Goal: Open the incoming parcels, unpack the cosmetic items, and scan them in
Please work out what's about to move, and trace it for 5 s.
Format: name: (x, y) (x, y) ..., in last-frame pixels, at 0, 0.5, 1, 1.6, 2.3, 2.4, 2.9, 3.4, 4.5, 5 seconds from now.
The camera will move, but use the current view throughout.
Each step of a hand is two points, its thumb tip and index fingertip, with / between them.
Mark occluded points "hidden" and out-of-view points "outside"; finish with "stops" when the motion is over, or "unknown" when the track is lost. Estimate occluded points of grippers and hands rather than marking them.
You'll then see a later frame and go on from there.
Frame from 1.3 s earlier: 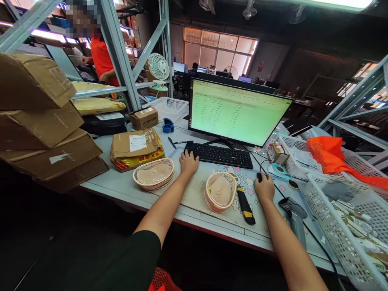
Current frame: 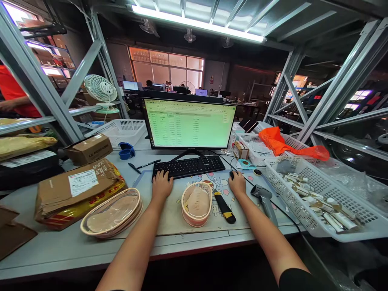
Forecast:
left hand: (171, 177)/(167, 172) (168, 176)/(162, 172) (166, 176)/(159, 172) (165, 176)/(158, 172) (174, 174)/(170, 170) stops
right hand: (232, 177)/(232, 172) (232, 177)/(232, 172) (231, 176)/(232, 171) (230, 178)/(230, 173) (230, 176)/(231, 169) (220, 173)/(218, 168) (195, 167)/(195, 160) (188, 174)/(185, 171) (182, 174)/(183, 172) (177, 176)/(176, 169)

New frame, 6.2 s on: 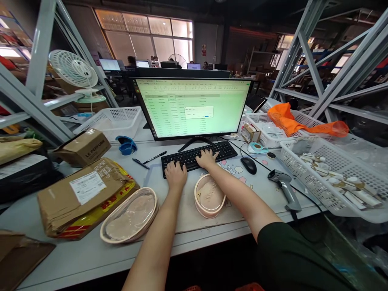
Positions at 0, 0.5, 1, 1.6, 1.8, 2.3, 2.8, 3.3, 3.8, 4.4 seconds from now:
right hand: (197, 156)/(201, 150) (197, 155)/(202, 149) (196, 160)/(193, 161) (189, 166)/(186, 161) (191, 164)/(188, 161) (189, 166)/(185, 161) (192, 163)/(192, 157) (193, 161)/(192, 156) (192, 162)/(189, 155) (196, 155)/(194, 151)

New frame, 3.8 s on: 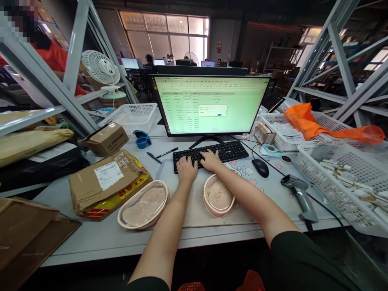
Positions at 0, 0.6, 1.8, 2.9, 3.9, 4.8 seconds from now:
right hand: (202, 160)/(199, 152) (206, 153)/(205, 149) (246, 160)/(247, 154) (256, 167)/(256, 160) (257, 168)/(259, 160) (258, 168)/(260, 160)

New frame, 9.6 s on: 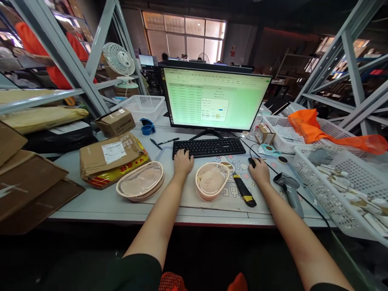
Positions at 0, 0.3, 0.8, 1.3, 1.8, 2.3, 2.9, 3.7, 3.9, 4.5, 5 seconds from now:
small pink oval cosmetic pouch: (212, 180) (212, 180) (212, 180) (212, 180) (212, 180) (212, 180) (212, 180) (212, 180) (212, 180) (193, 197) (204, 281)
left hand: (192, 156)/(189, 151) (191, 156)/(188, 152) (190, 156)/(189, 153) (189, 156)/(188, 153) (193, 157)/(189, 151) (194, 157)/(190, 150) (194, 157)/(190, 150) (197, 161)/(198, 155) (218, 202)/(212, 181) (169, 212)/(181, 193) outside
right hand: (251, 164)/(252, 158) (251, 164)/(252, 158) (251, 164)/(252, 157) (252, 163)/(253, 157) (251, 163)/(253, 157) (252, 163)/(253, 157) (251, 164)/(253, 157) (252, 162)/(255, 156) (253, 162)/(256, 156) (238, 206)/(231, 193) outside/(239, 252)

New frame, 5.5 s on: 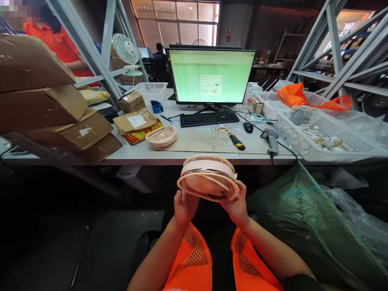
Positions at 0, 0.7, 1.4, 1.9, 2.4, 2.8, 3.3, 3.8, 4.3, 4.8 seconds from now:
small pink oval cosmetic pouch: (208, 178) (203, 181) (205, 204) (214, 239) (223, 259) (207, 203) (210, 205) (208, 202) (217, 208) (209, 228)
left hand: (182, 187)/(192, 171) (199, 182)/(187, 170) (197, 205)/(198, 182) (196, 247)/(207, 211) (203, 243)/(210, 216) (190, 208)/(190, 195) (191, 212)/(186, 193) unknown
right hand: (219, 200)/(231, 182) (224, 182)/(220, 181) (225, 185)/(228, 189) (223, 207)/(224, 211) (214, 218)/(217, 221) (229, 203)/(227, 202) (223, 211)/(218, 190) (229, 193)/(227, 188) (221, 191)/(222, 192) (215, 227)/(213, 214)

